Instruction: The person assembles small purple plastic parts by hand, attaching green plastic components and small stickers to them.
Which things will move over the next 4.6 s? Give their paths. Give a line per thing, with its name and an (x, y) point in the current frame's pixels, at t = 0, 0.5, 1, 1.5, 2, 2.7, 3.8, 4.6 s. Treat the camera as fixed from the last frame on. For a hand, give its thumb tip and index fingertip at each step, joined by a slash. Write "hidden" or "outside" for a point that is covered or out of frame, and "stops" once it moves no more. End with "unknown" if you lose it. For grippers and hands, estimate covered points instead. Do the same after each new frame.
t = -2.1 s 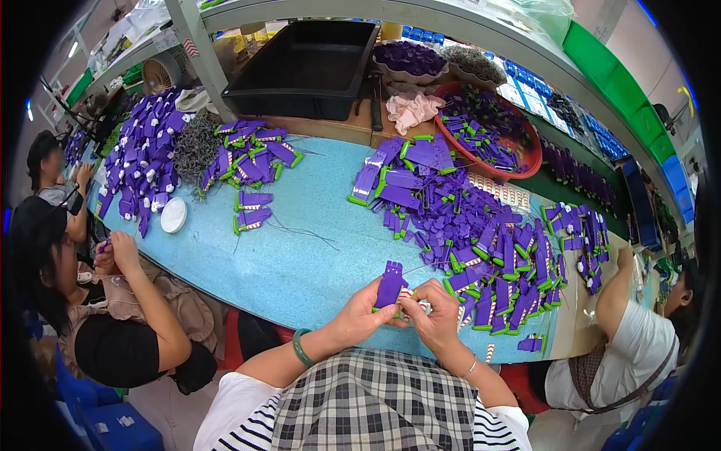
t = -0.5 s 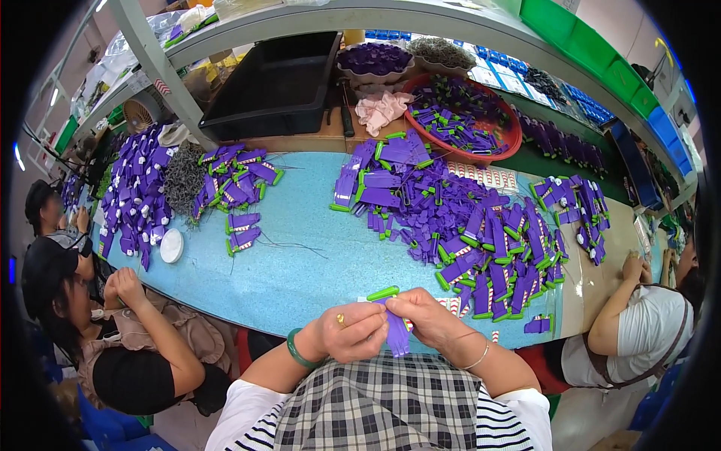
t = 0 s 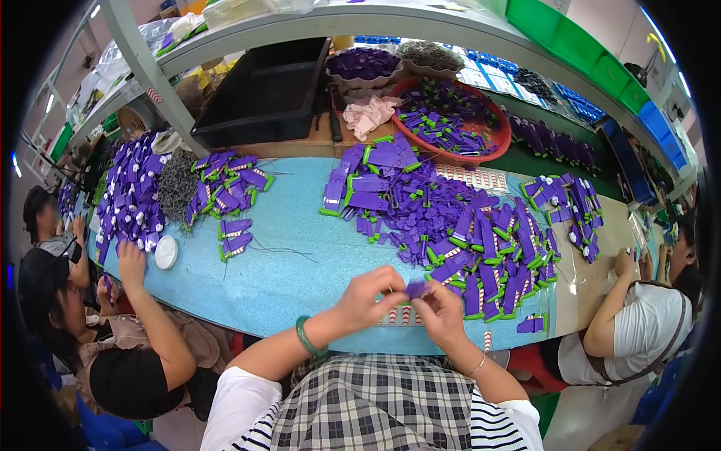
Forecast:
purple wing with green tip: (417, 291) (428, 274) (396, 281) (371, 292) (353, 298) (367, 283) hidden hidden
red and white striped sticker: (421, 297) (440, 272) hidden hidden hidden hidden hidden hidden
narrow purple strip with green tip: hidden (396, 242) (386, 273) (382, 290) hidden hidden hidden hidden
left hand: (398, 296)/(398, 291) (392, 253)/(392, 244) (373, 276)/(374, 267) (379, 292)/(383, 287) (352, 305)/(348, 303) (372, 290)/(376, 285) (365, 213)/(368, 200) (367, 301)/(369, 295)
right hand: (413, 303)/(414, 290) (432, 289)/(434, 266) (408, 295)/(404, 275) (383, 315)/(384, 289) (413, 283)/(420, 280) (403, 284)/(397, 277) (485, 240)/(489, 227) (384, 306)/(387, 301)

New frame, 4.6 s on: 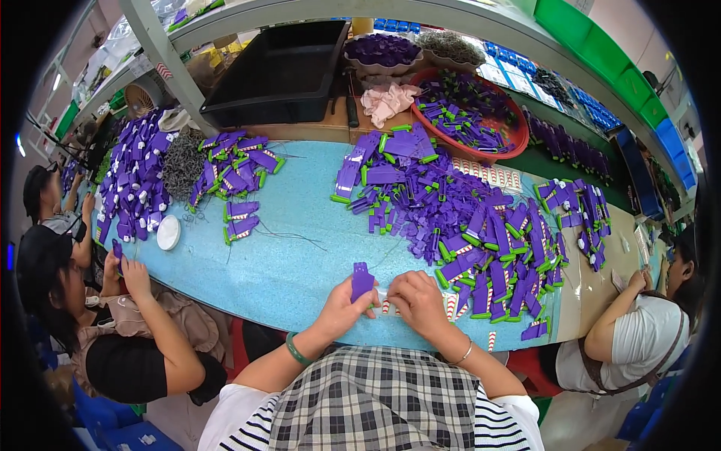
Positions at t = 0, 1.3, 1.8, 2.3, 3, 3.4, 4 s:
purple wing with green tip: (362, 284) (380, 280) (382, 286) (392, 306) (385, 292) (398, 314) (405, 303)
red and white striped sticker: (385, 306) (396, 286) (397, 292) (387, 301) (401, 298) (412, 315) (421, 299)
left hand: (375, 293)/(376, 287) (380, 301)/(391, 271) (392, 303)/(399, 285) (396, 293)/(401, 319) (381, 307)/(380, 312) (385, 319)/(386, 326) (395, 306)/(396, 304)
right hand: (392, 298)/(394, 294) (392, 296)/(400, 297) (396, 297)/(406, 300) (380, 314)/(382, 291) (399, 281)/(395, 286) (386, 293)/(387, 308) (421, 296)/(421, 289)

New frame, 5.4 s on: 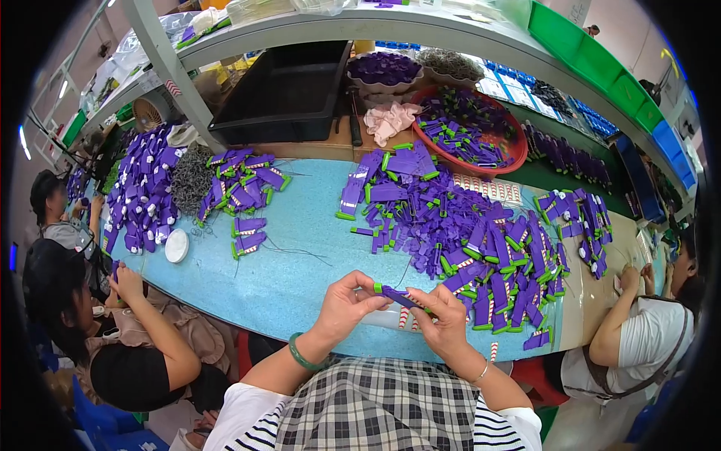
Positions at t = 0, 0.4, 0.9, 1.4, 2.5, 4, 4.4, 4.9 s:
purple wing with green tip: (412, 302) (403, 322) (377, 314) (357, 312) (403, 308) hidden hidden hidden
purple wing with green tip: hidden hidden hidden hidden hidden (382, 284) (380, 305) (377, 290)
red and white striped sticker: hidden hidden (390, 315) (369, 318) hidden hidden hidden hidden
red and white striped sticker: hidden hidden hidden hidden hidden (396, 324) (400, 311) (405, 292)
narrow purple strip with green tip: (392, 293) (406, 312) hidden hidden hidden hidden hidden hidden
left hand: (382, 300)/(378, 286) (387, 315)/(388, 305) (383, 295)/(397, 308) (367, 305)/(369, 313) (409, 317)/(404, 310) (386, 289)/(388, 281) (391, 317)/(393, 311) (381, 300)/(389, 286)
right hand: (414, 311)/(409, 289) (412, 325)/(402, 306) (399, 330)/(396, 312) (426, 280)/(432, 279) (411, 307)/(417, 304) (399, 317)/(400, 309) (405, 308)/(406, 302) (396, 306)/(401, 302)

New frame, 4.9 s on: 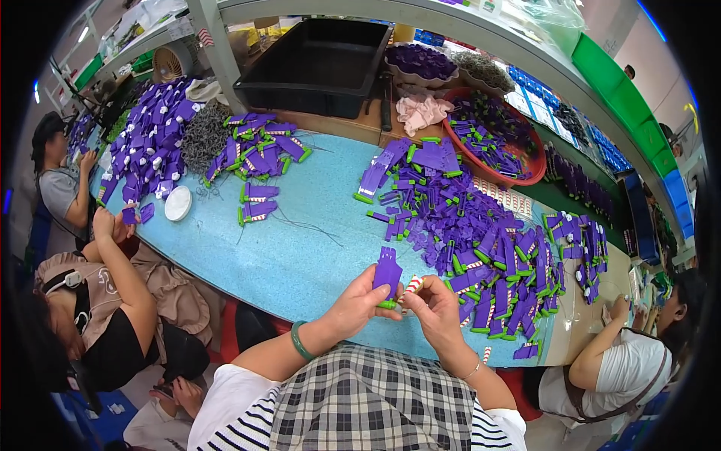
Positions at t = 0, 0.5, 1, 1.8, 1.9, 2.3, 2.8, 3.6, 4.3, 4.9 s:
purple wing with green tip: (386, 277) (389, 283) (390, 287) (406, 312) (403, 317) (397, 306) (405, 326) (456, 271) (443, 271) (429, 277)
red and white striped sticker: (413, 284) (405, 289) (406, 294) (396, 314) (394, 319) (407, 304) (418, 329) hidden hidden hidden
narrow purple strip with green tip: hidden hidden hidden hidden hidden hidden hidden hidden (431, 273) (425, 256)
left hand: (389, 288)/(399, 275) (388, 298)/(401, 274) (398, 310)/(407, 285) (411, 302)/(406, 328) (413, 307)/(404, 334) (393, 309)/(391, 310) (390, 328)/(396, 331) (407, 209)/(404, 208) (431, 265)/(430, 264) (422, 272)/(419, 261)
right hand: (403, 297)/(408, 294) (398, 300)/(407, 298) (399, 303)/(409, 303) (392, 315)/(394, 299) (403, 309)/(396, 301) (412, 294)/(406, 292) (402, 306)/(401, 322) (456, 288)/(459, 275) (444, 271)/(444, 270) (435, 267)/(422, 262)

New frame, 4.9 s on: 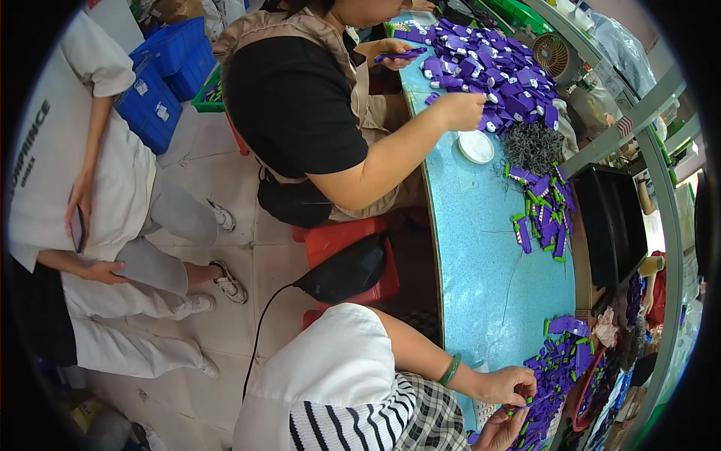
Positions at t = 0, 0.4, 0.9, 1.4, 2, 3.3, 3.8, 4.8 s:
purple wing with green tip: (517, 410) (518, 409) (491, 422) (522, 410) (508, 372) (490, 407) hidden hidden
purple wing with green tip: hidden hidden hidden hidden hidden (569, 333) (571, 327) (500, 387)
narrow purple strip with green tip: (533, 400) (531, 391) (502, 415) hidden hidden hidden hidden hidden
left hand: (520, 405)/(527, 398) (524, 396)/(527, 391) (497, 413)/(500, 407) (516, 426)/(516, 417) (503, 382)/(501, 376) (489, 416)/(482, 413) (546, 324)/(555, 314) (478, 386)/(481, 386)
right hand: (527, 411)/(526, 400) (516, 417)/(531, 411) (498, 423)/(503, 417) (515, 431)/(529, 423) (515, 411)/(518, 410) (497, 409)/(499, 412) (536, 444)/(542, 444) (477, 395)/(482, 395)

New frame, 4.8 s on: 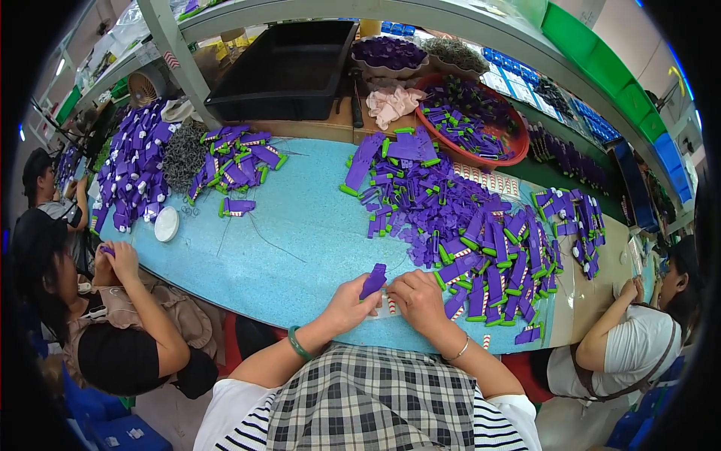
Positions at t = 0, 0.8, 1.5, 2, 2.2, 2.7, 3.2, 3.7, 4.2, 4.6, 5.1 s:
purple wing with green tip: (373, 283) (379, 289) (379, 276) (379, 279) (379, 282) (385, 292) (395, 308) (394, 299) (399, 314) (408, 300) (414, 282)
red and white striped sticker: (392, 304) (403, 297) (396, 280) (396, 285) (399, 287) (403, 295) (390, 305) (402, 299) (409, 318) (418, 300) (426, 280)
left hand: (379, 294)/(384, 288) (391, 298)/(392, 293) (381, 289)/(391, 268) (384, 298)/(393, 270) (393, 300)/(398, 277) (396, 309)/(403, 290) (399, 295)/(401, 320) (388, 302)/(387, 303) (383, 318)/(389, 319) (396, 302)/(396, 299) (366, 234)/(373, 227)
right hand: (393, 295)/(394, 291) (406, 290)/(408, 280) (392, 293)/(399, 291) (392, 296)/(401, 294) (393, 297)/(403, 297) (400, 300)/(410, 303) (383, 314)/(384, 294) (407, 286)/(397, 278) (394, 291)/(392, 306) (415, 302)/(416, 295) (419, 295)/(416, 277)

